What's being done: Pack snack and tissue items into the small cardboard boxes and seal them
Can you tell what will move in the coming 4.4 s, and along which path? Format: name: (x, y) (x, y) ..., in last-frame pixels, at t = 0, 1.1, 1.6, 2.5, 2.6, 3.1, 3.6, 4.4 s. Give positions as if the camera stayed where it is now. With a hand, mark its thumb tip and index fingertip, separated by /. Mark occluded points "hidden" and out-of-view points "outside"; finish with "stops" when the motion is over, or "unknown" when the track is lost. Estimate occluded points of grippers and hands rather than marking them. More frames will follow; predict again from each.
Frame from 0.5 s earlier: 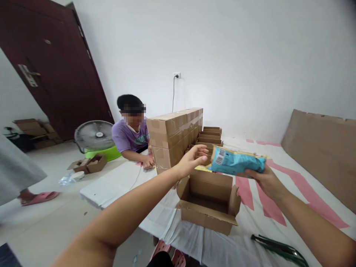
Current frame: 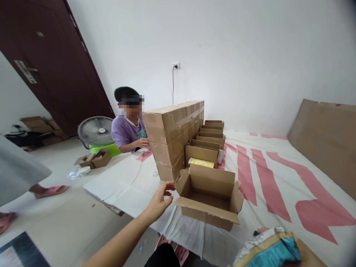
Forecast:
small cardboard box with tabbed flaps: (208, 196) (204, 189) (202, 189) (202, 189) (202, 188) (201, 189) (198, 183) (197, 178)
blue snack bag: (268, 251) (212, 227) (209, 225) (209, 225) (209, 225) (209, 225) (209, 225) (207, 219)
left hand: (172, 196)/(176, 184) (182, 196)/(185, 184) (182, 197)/(185, 185) (182, 197)/(184, 187) (178, 194)/(184, 187) (182, 197)/(180, 186) (184, 194)/(177, 181) (198, 230)/(185, 199)
right hand: outside/(255, 228) (224, 235)/(225, 212) (215, 205)/(215, 184) (217, 204)/(215, 186) (217, 201)/(225, 169) (216, 205)/(226, 176) (212, 199)/(212, 192) (221, 237)/(212, 214)

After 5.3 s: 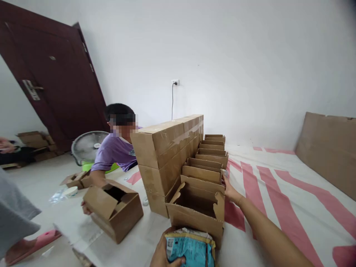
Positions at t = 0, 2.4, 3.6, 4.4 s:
small cardboard box with tabbed flaps: (197, 208) (203, 199) (201, 194) (201, 194)
blue snack bag: (190, 249) (199, 235) (198, 222) (198, 222)
small taped cardboard box: (114, 209) (114, 209) (134, 232) outside
left hand: (181, 256)/(175, 229) (188, 242)/(184, 221) (129, 198)/(127, 193) (174, 254)/(179, 235)
right hand: (216, 189)/(219, 171) (229, 223)/(227, 208) (230, 224)/(229, 213) (243, 246)/(236, 231)

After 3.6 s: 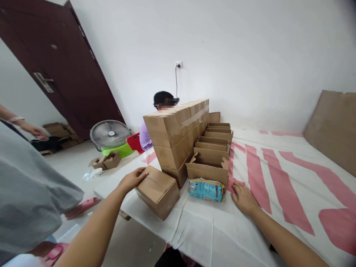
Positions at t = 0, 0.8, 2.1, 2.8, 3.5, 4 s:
small taped cardboard box: (157, 191) (225, 246) outside outside outside outside
green utility knife: hidden (283, 252) (245, 205) (245, 197) (259, 197) (251, 197)
left hand: (148, 172)/(146, 169) (187, 206)/(190, 196) (201, 217)/(206, 203) stops
right hand: (232, 193)/(232, 185) (242, 207)/(236, 198) (210, 215)/(205, 212) (214, 221)/(213, 217) (229, 222)/(229, 224) (220, 219)/(221, 219)

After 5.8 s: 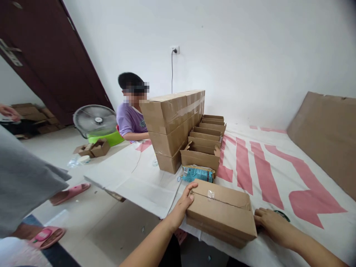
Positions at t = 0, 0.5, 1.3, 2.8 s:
small taped cardboard box: (221, 212) (221, 214) (220, 213) (215, 206)
green utility knife: (279, 216) (265, 222) stops
right hand: (264, 223)/(255, 230) (219, 195)/(212, 199) (231, 194)/(228, 198) (277, 260)/(269, 252)

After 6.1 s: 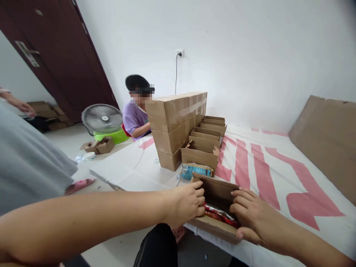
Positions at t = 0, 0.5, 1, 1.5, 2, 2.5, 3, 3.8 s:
small taped cardboard box: (217, 208) (215, 207) (215, 212) (219, 214) (220, 212) (216, 209) (211, 204) (211, 204)
red snack packet: (219, 215) (219, 215) (219, 215) (219, 215) (206, 204) (210, 195) (229, 164) (213, 134)
left hand: (187, 221)/(198, 213) (208, 209)/(196, 200) (181, 237)/(200, 191) (181, 244)/(201, 221) (194, 226)/(202, 213) unknown
right hand: (233, 237)/(232, 220) (234, 221)/(232, 196) (239, 258)/(227, 191) (236, 222)/(234, 219) (234, 217)/(226, 214) (235, 185)/(231, 186) (242, 155)/(245, 157) (219, 139)/(222, 136)

